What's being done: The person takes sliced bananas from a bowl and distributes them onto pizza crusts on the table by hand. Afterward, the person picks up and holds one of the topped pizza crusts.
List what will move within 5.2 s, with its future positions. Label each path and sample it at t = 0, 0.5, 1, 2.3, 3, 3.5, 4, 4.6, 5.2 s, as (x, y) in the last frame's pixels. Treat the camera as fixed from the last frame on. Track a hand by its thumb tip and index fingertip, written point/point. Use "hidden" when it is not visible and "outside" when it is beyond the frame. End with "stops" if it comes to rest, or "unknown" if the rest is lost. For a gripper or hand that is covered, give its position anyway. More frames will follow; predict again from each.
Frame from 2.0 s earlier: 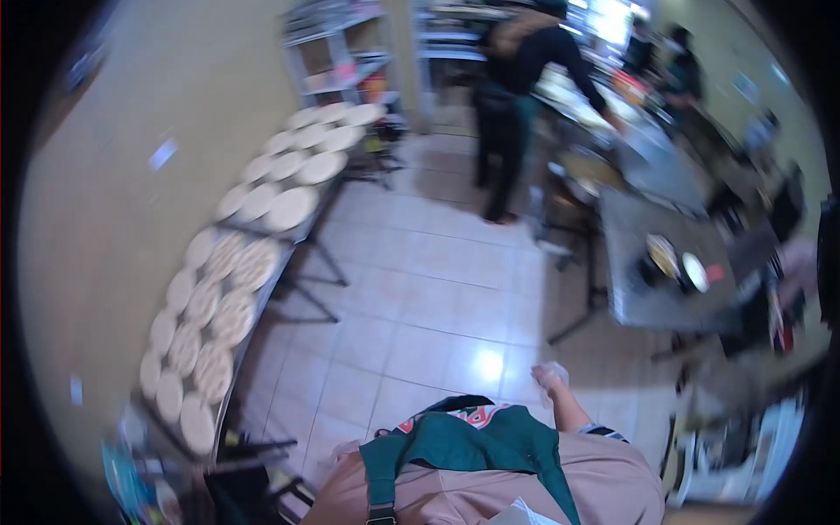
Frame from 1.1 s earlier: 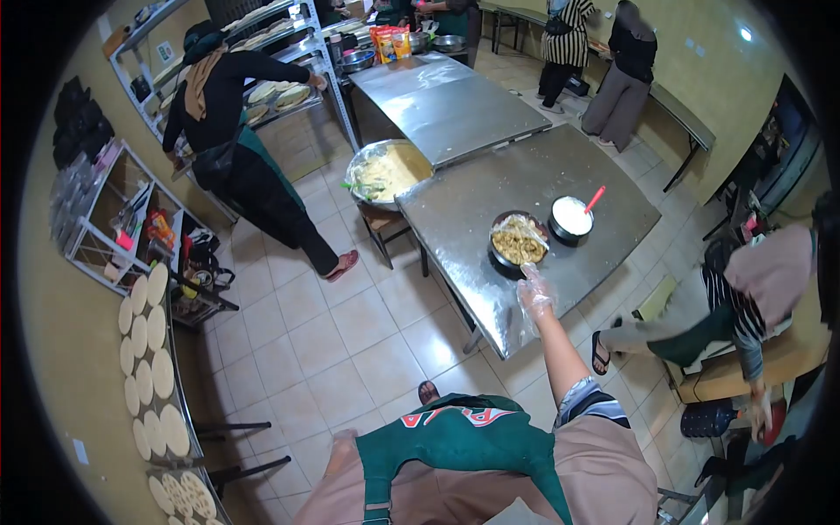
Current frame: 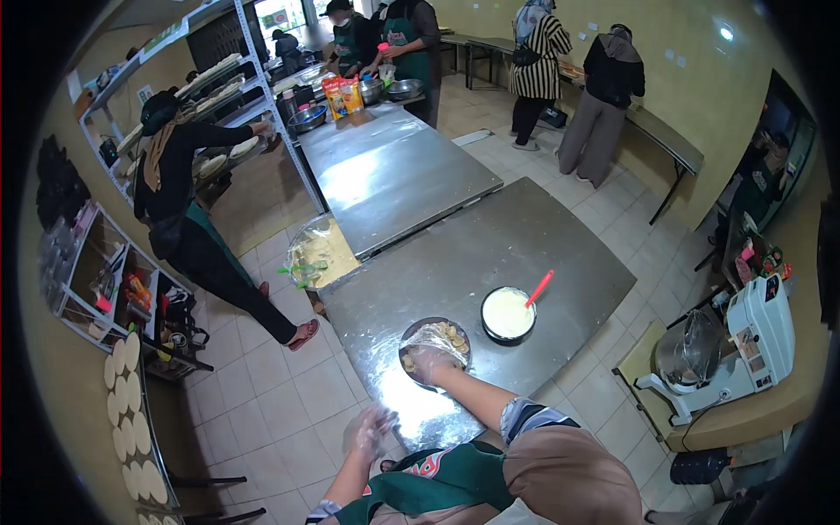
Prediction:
handful of banana slices: (415, 360) (427, 357) (405, 366) (319, 433) outside outside hidden hidden hidden
left hand: (373, 413)/(377, 409) (404, 354)/(416, 352) (388, 351)/(408, 345) (298, 428)/(302, 415) outside unknown
right hand: (418, 363)/(418, 358) (421, 356)/(421, 349) (404, 371)/(399, 360) (320, 426)/(306, 417) outside outside unknown

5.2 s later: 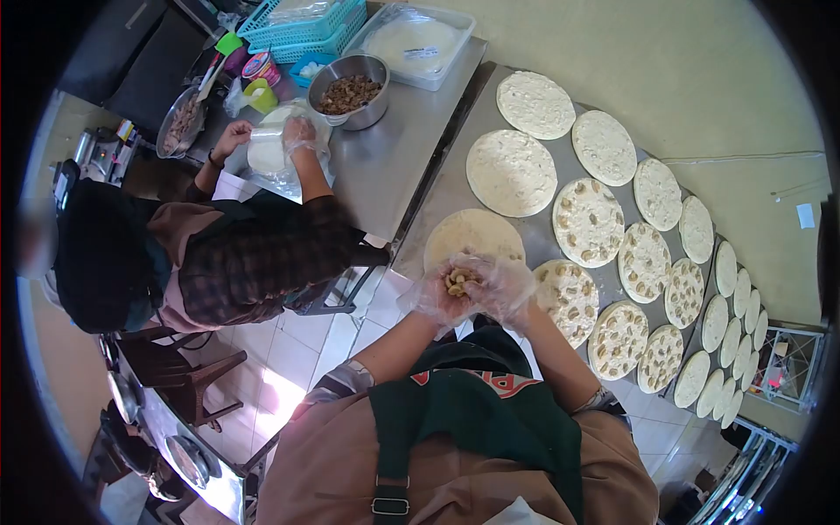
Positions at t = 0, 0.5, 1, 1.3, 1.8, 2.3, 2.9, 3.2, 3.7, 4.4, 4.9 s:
handful of banana slices: (458, 281) (458, 279) (443, 274) (447, 270) (448, 270) (460, 286) (426, 286) (419, 285) (433, 278) (413, 292) (415, 284)
left hand: (447, 256)/(470, 249) (447, 258)/(464, 254) (427, 252)/(448, 242) (430, 246)/(455, 237) (429, 246)/(452, 235) (455, 262)/(469, 256) (423, 269)/(428, 262) (406, 267)/(419, 260) (415, 261)/(437, 252) (396, 273)/(420, 259) (402, 267)/(423, 252)
right hand: (471, 281)/(468, 269) (525, 246)/(521, 240) (511, 235)/(514, 232) (472, 276)/(464, 258) (471, 281)/(469, 264) (484, 273)/(484, 265) (506, 226)/(505, 221) (491, 217)/(491, 221) (470, 239)/(466, 230) (485, 217)/(484, 215) (453, 225)/(450, 223)

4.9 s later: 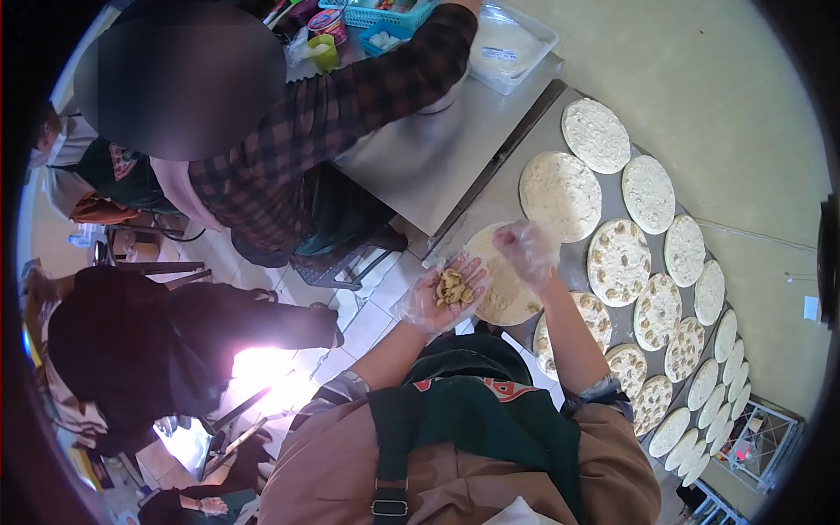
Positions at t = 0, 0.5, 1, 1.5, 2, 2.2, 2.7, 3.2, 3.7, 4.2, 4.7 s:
handful of banana slices: (451, 286) (463, 301) (468, 317) (456, 307) (442, 297) (443, 293) (434, 309) (421, 307) (440, 302) (455, 308) (462, 313)
left hand: (442, 265)/(466, 256) (467, 277)/(487, 278) (477, 293)/(492, 291) (464, 284)/(470, 276) (431, 271)/(452, 270) (430, 268)/(456, 267) (427, 286)/(450, 282) (407, 284)/(433, 279) (431, 272)/(461, 274) (445, 274)/(475, 274) (451, 276)/(483, 273)
right hand: (504, 237)/(502, 234) (477, 296)/(478, 285) (483, 308)/(490, 302) (509, 261)/(503, 258) (494, 241)/(494, 237) (481, 255)/(480, 248) (478, 275)/(476, 275) (477, 261)/(483, 263) (453, 301)/(441, 286) (465, 314)/(461, 294) (480, 320)/(477, 306)

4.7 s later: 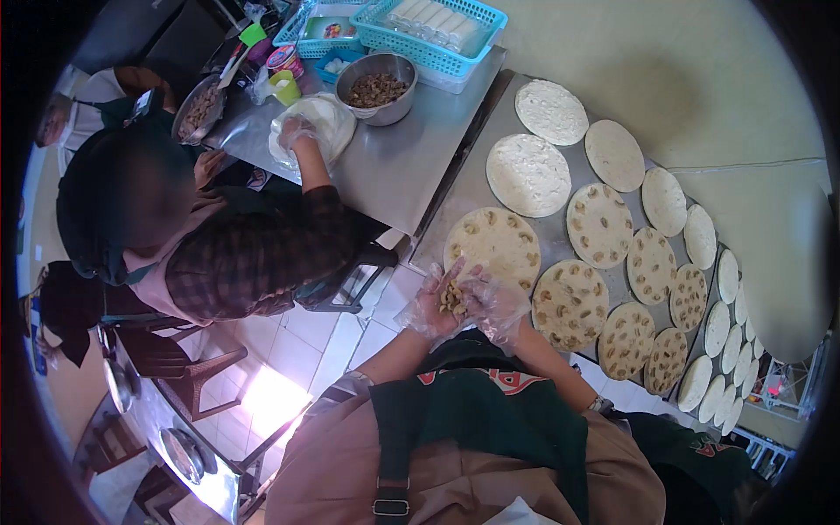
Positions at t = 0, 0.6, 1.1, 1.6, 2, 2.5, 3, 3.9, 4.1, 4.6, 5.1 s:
handful of banana slices: (451, 299) (463, 308) hidden hidden hidden hidden hidden (394, 308) (384, 304) (385, 294) (407, 285)
left hand: (434, 266)/(465, 258) (453, 284)/(481, 275) (496, 285)/(518, 281) (519, 299)/(532, 298) (540, 306)/(557, 306) (558, 316)/(573, 317) (544, 330)/(556, 331) (391, 285)/(396, 292) (380, 280)/(386, 287) (368, 261)/(393, 261) (389, 248)/(427, 250)
right hand: (469, 300)/(464, 288) (472, 328)/(471, 314) (515, 335)/(517, 315) (529, 343)/(526, 327) (548, 349)/(544, 347) (553, 348)/(553, 335) (565, 352)/(559, 344) (515, 269)/(514, 263) (497, 258)/(498, 254) (500, 253)/(504, 251) (424, 288)/(418, 272)

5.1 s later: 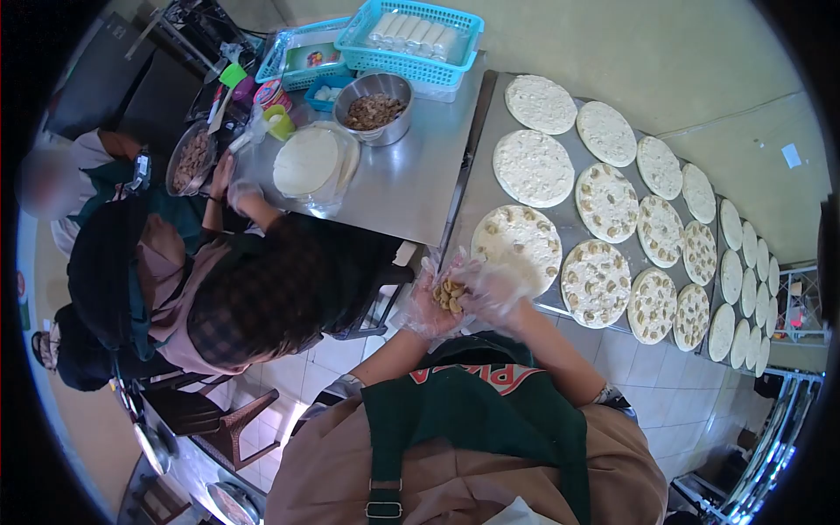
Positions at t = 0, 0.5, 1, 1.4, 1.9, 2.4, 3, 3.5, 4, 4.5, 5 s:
handful of banana slices: (449, 294) (459, 309) (469, 304) (443, 307) (422, 311) (413, 314) (417, 314) (423, 308) (433, 300) (440, 305) (449, 311)
left hand: (425, 262)/(461, 257) (452, 283)/(473, 280) (460, 275)/(482, 280) (429, 284)/(447, 283) (406, 286)/(425, 283) (396, 292)/(415, 286) (398, 291)/(419, 282) (401, 283)/(426, 275) (403, 273)/(436, 264) (430, 275)/(461, 267) (438, 290)/(459, 285)
right hand: (468, 292)/(459, 278) (474, 305)/(465, 290) (494, 300)/(488, 289) (545, 293)/(545, 279) (553, 251)/(553, 244) (524, 221)/(528, 213) (495, 246)/(493, 237) (491, 271)/(494, 272) (494, 268)/(495, 268) (453, 304)/(453, 292) (502, 296)/(502, 293)

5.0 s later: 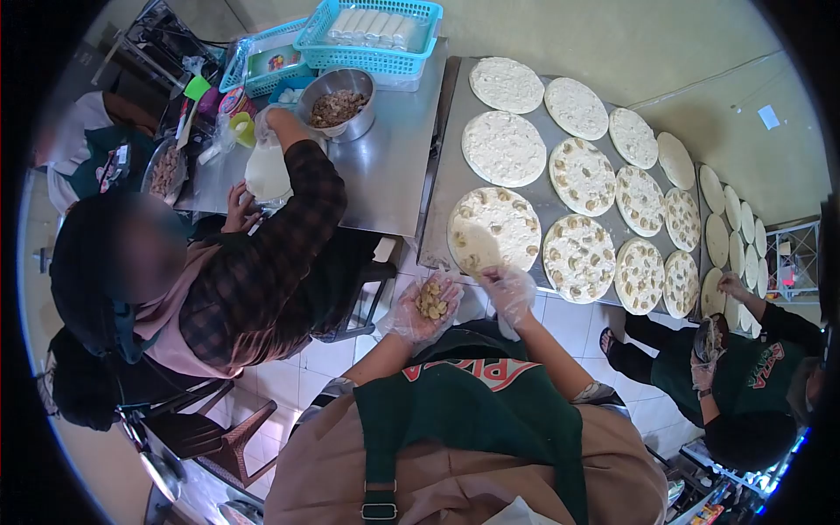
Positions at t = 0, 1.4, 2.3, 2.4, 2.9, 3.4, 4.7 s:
handful of banana slices: (430, 301) (439, 295) (433, 292) (436, 289) (453, 279) (456, 289) (437, 259)
left hand: (418, 280)/(438, 273) (419, 269)/(452, 263) (413, 265)/(445, 261) (413, 263)/(446, 259) (423, 245)/(468, 240) (426, 250)/(476, 255) (397, 232)/(447, 224)
right hand: (483, 280)/(483, 277) (455, 307)/(452, 293) (518, 269)/(522, 267) (517, 270)/(521, 267) (479, 281)/(475, 271) (475, 281)/(467, 265) (492, 214)/(497, 212)

